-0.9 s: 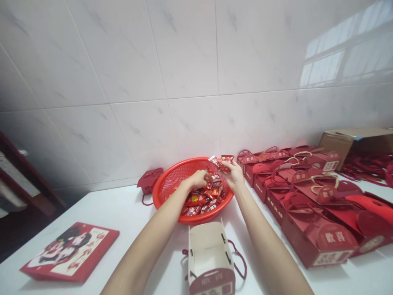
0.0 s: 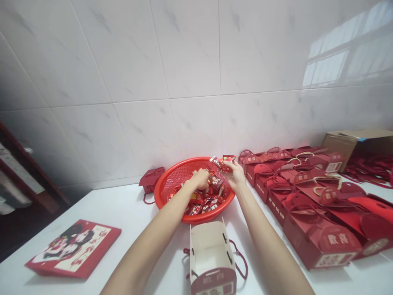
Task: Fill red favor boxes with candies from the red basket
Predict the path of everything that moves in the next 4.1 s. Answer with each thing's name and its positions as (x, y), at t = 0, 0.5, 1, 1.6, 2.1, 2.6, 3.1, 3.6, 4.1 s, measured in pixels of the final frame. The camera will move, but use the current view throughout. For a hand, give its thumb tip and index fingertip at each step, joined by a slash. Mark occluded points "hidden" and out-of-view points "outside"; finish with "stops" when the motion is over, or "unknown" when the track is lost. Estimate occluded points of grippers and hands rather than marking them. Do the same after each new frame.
left hand: (206, 189)/(211, 186) (212, 201)/(218, 199) (212, 195)/(210, 193) (214, 187)/(218, 185) (211, 199)/(219, 195) (204, 183)/(212, 177) (214, 210)/(220, 205) (207, 187)/(212, 184) (206, 176)/(211, 174)

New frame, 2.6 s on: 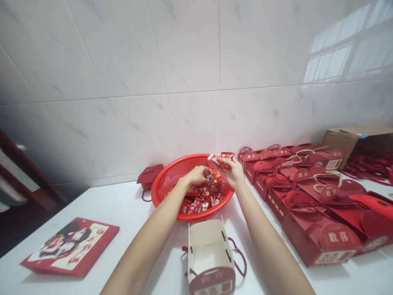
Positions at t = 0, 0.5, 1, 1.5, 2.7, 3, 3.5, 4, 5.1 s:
left hand: (204, 180)/(211, 174) (213, 207)/(220, 202) (207, 185)/(211, 182) (205, 173)/(211, 171) (208, 181)/(209, 180) (205, 177)/(210, 176) (202, 203)/(206, 196) (197, 195)/(197, 194) (191, 181)/(192, 179)

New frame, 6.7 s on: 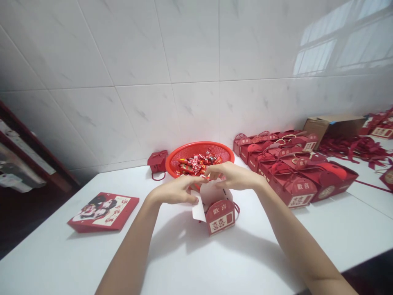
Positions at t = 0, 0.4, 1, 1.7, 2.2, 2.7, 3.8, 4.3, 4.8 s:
red favor box with cream label and cord handles: (217, 209) (219, 210) (216, 208) (218, 207) (220, 209) (219, 206) (215, 207) (213, 207) (228, 201)
bunch of red wrapped candies: (216, 192) (215, 203) hidden hidden hidden hidden hidden hidden hidden
left hand: (199, 201)/(211, 186) (207, 196)/(214, 184) (220, 192)/(218, 189) (217, 198)/(219, 179) (211, 196)/(218, 195) (214, 199)/(213, 189) (204, 193)/(206, 167) (217, 204)/(214, 171) (221, 198)/(216, 183)
right hand: (215, 187)/(206, 182) (223, 192)/(218, 191) (226, 224)/(220, 216) (229, 216)/(224, 202) (227, 204)/(226, 193) (234, 193)/(234, 203) (204, 185)/(210, 180) (208, 184)/(212, 183) (224, 180)/(229, 176)

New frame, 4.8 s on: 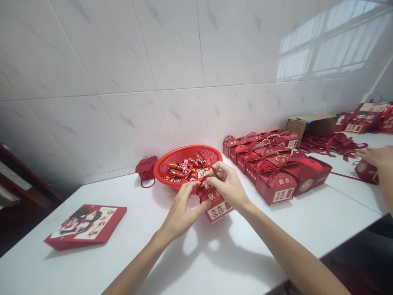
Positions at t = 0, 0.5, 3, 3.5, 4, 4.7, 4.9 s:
red favor box with cream label and cord handles: (216, 202) (237, 197) hidden hidden hidden (315, 184) (315, 184)
red favor box with rounded flaps and cord handle: (147, 168) (147, 168) (147, 168) (140, 167) (160, 181) (201, 206) (202, 208)
left hand: (207, 199)/(203, 185) (212, 217)/(208, 194) (137, 175)/(135, 167) (125, 160)/(127, 163) (160, 161)/(161, 167) (195, 192)/(194, 193) (202, 200)/(204, 192)
right hand: (208, 181)/(212, 177) (243, 180)/(238, 177) unknown

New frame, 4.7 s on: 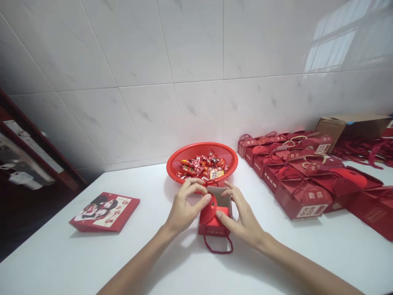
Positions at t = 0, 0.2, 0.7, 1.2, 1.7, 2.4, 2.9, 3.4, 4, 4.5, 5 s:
red favor box with rounded flaps and cord handle: (215, 213) (216, 216) (212, 223) (213, 231) (212, 233) (212, 231) (209, 224) (210, 223) (212, 228) (213, 215) (218, 217)
left hand: (208, 195)/(207, 196) (216, 205)/(218, 196) (212, 205)/(214, 197) (210, 200)/(204, 214) (196, 213)/(215, 209) (199, 220)/(205, 208) (198, 216)/(205, 204) (194, 216)/(202, 209) (209, 225)/(210, 201) (203, 198)/(205, 189) (197, 187)/(204, 182)
right hand: (218, 212)/(221, 200) (220, 213)/(220, 197) (218, 222)/(218, 198) (217, 224)/(214, 203) (216, 224)/(216, 204) (221, 218)/(215, 201) (210, 238)/(204, 220) (217, 256)/(223, 264) (210, 262)/(206, 213) (210, 247)/(212, 201) (243, 211)/(236, 190)

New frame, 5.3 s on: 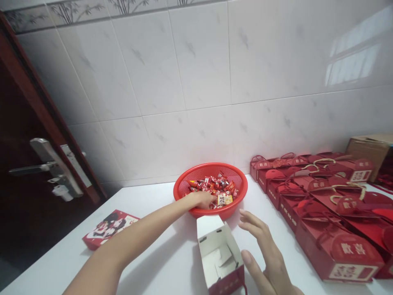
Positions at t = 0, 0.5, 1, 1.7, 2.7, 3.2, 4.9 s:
red wrapped candies with white label: hidden hidden (209, 191) (213, 184) (213, 189) (217, 184) (234, 181)
left hand: (207, 212)/(215, 207) (207, 198)/(211, 192) (207, 198)/(205, 190) (209, 191)/(209, 185) (208, 185)/(204, 188) (208, 183)/(201, 189) unknown
right hand: (245, 250)/(240, 227) (245, 235)/(239, 221) (238, 214)/(235, 206) (214, 187)/(216, 182) (213, 191)/(216, 184) (217, 185)/(222, 182) (230, 174)/(234, 175)

